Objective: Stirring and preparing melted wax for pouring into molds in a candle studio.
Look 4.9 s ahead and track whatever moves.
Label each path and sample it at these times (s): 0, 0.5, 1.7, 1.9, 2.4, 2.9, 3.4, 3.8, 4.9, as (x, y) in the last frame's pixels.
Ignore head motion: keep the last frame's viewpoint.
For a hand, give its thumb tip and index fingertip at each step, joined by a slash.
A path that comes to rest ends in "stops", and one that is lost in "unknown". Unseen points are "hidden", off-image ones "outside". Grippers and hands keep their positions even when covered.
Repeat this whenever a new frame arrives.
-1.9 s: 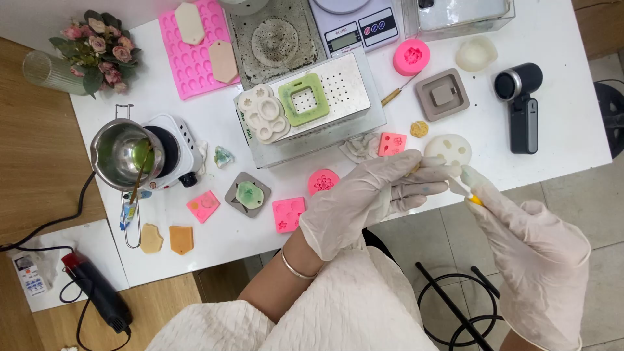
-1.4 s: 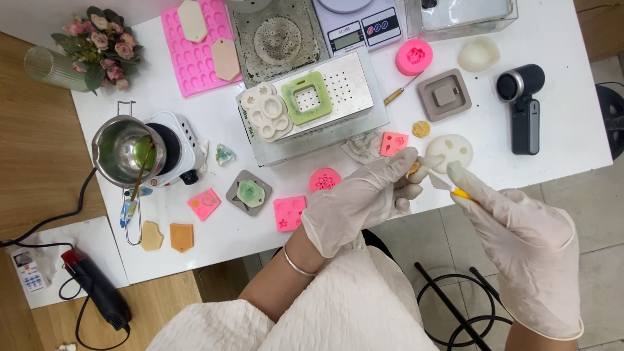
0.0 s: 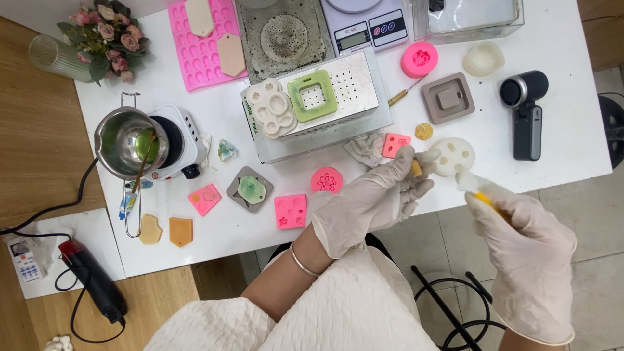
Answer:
yellow-handled craft knife: (483, 200) (463, 166) (392, 161) (376, 124) (340, 101) (380, 89) (434, 119) (444, 118) hidden
small tan wax piece: (416, 169) (415, 171) (377, 157) (369, 123) (344, 105) (384, 114) stops
left hand: (401, 151)/(416, 168) (404, 164)/(416, 160) (359, 143)/(372, 146) (314, 140)/(329, 146) (280, 163)/(293, 164) (330, 113)/(307, 82) (343, 108)/(322, 91) (343, 110)/(321, 91) (138, 206)/(133, 200)
right hand: (472, 207)/(479, 197) (434, 159)/(423, 166) (376, 164)/(383, 164) (361, 126)/(365, 125) (331, 108)/(343, 106) (377, 94)/(375, 93) (428, 123)/(425, 126) (434, 121)/(435, 120) (389, 179)/(404, 159)

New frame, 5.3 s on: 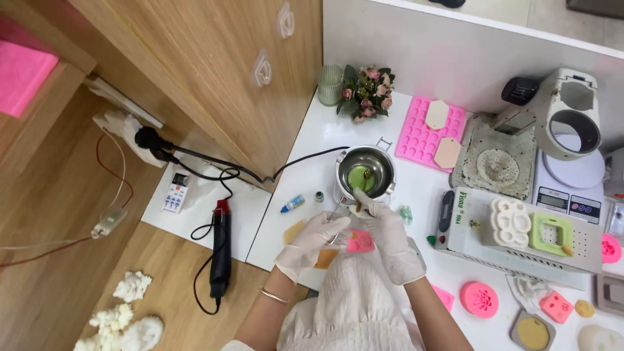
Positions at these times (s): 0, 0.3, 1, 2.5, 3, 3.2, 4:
steel melting pot with wire handle: (366, 175) (344, 168) (334, 153) (339, 147) stops
long gold stirring spoon: (363, 190) (342, 189) (324, 165) (330, 167) (334, 167) (340, 163) (345, 161)
left hand: (346, 219)/(346, 220) (341, 217)/(342, 224) (335, 202)/(333, 211) (339, 196)/(339, 205) stops
right hand: (356, 215)/(363, 189) (338, 206)/(339, 196) (344, 193)/(338, 176) (341, 180)/(335, 173) (340, 184)/(336, 176) stops

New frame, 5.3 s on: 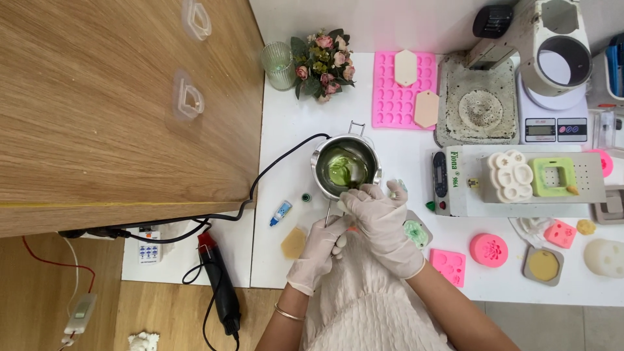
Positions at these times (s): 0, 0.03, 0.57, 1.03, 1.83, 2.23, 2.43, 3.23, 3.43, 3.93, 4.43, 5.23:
steel melting pot with wire handle: (346, 167) (347, 166) (346, 166) (345, 171) (347, 189) (346, 189) (345, 186) (342, 177) (341, 175) (343, 172) stops
long gold stirring spoon: (351, 184) (346, 187) (346, 187) (350, 179) (364, 202) (371, 191) (363, 203) (362, 172) (364, 196) (368, 166) (369, 160) (365, 144)
left hand: (347, 218)/(346, 228) (346, 218)/(346, 228) (345, 220)/(347, 228) (348, 221)/(351, 231) (348, 247)/(350, 257) (347, 245)/(350, 252) (346, 241)/(349, 250) (342, 230)/(346, 240) (341, 227)/(346, 238) (342, 225)/(346, 235) stops
right hand: (347, 207)/(340, 195) (345, 208)/(338, 197) (344, 209)/(337, 197) (358, 203)/(356, 193) (391, 214)/(385, 204) (397, 206)/(397, 204) (389, 203)/(390, 200) (390, 184)/(390, 182) (390, 193)/(387, 192) (397, 181)/(394, 179) (398, 170)/(392, 166) (395, 147)/(384, 145)

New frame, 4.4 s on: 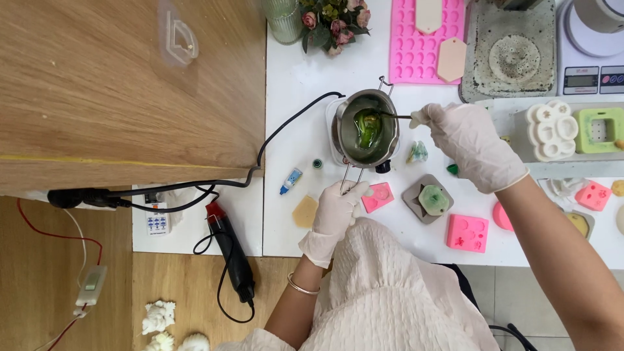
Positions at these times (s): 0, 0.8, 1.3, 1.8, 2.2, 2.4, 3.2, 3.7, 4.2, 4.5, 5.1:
long gold stirring spoon: (393, 115) (389, 96) (394, 102) (394, 112) (396, 123) (393, 119) (387, 99) (381, 104) (382, 131) (383, 98) (388, 103)
right hand: (427, 125)/(419, 122) (426, 97)/(412, 96) (430, 107)/(422, 109) (423, 124)/(416, 122) (421, 131)/(418, 131) (421, 130)/(419, 130) (428, 104)/(414, 102) (416, 102)/(408, 103) (427, 126)/(409, 124) (422, 101)/(407, 98) (428, 108)/(416, 108)

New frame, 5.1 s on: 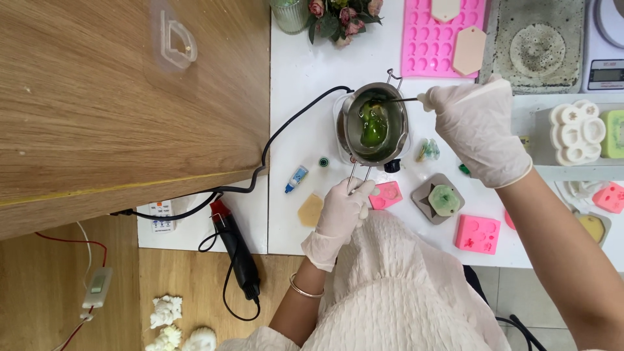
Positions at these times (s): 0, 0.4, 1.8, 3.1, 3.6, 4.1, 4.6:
long gold stirring spoon: (398, 99) (396, 126) (398, 130) (397, 118) (395, 101) (397, 121) (402, 133)
right hand: (442, 107)/(429, 106) (431, 126)/(422, 122) (439, 127)/(429, 127) (433, 117)/(427, 117) (421, 103)/(431, 109) (432, 122)/(425, 123) (442, 130)/(427, 127)

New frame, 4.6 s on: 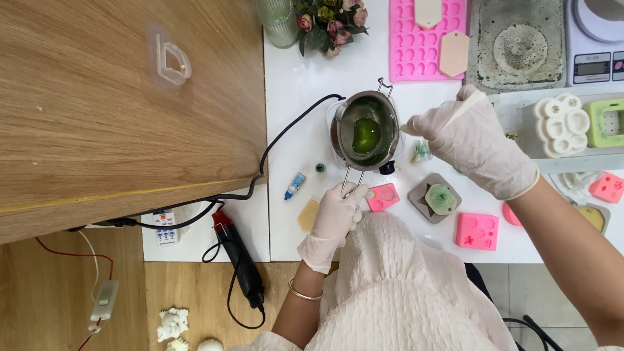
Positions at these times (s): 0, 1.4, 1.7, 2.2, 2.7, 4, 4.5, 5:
long gold stirring spoon: (390, 133) (386, 142) (380, 108) (386, 133) (386, 119) (377, 106) (379, 107) (374, 118)
right hand: (428, 128)/(414, 125) (426, 133)/(412, 131) (412, 109)/(409, 109) (423, 128)/(409, 127) (424, 121)/(406, 119) (410, 108)/(397, 109) (424, 106)/(406, 107) (422, 113)/(408, 112)

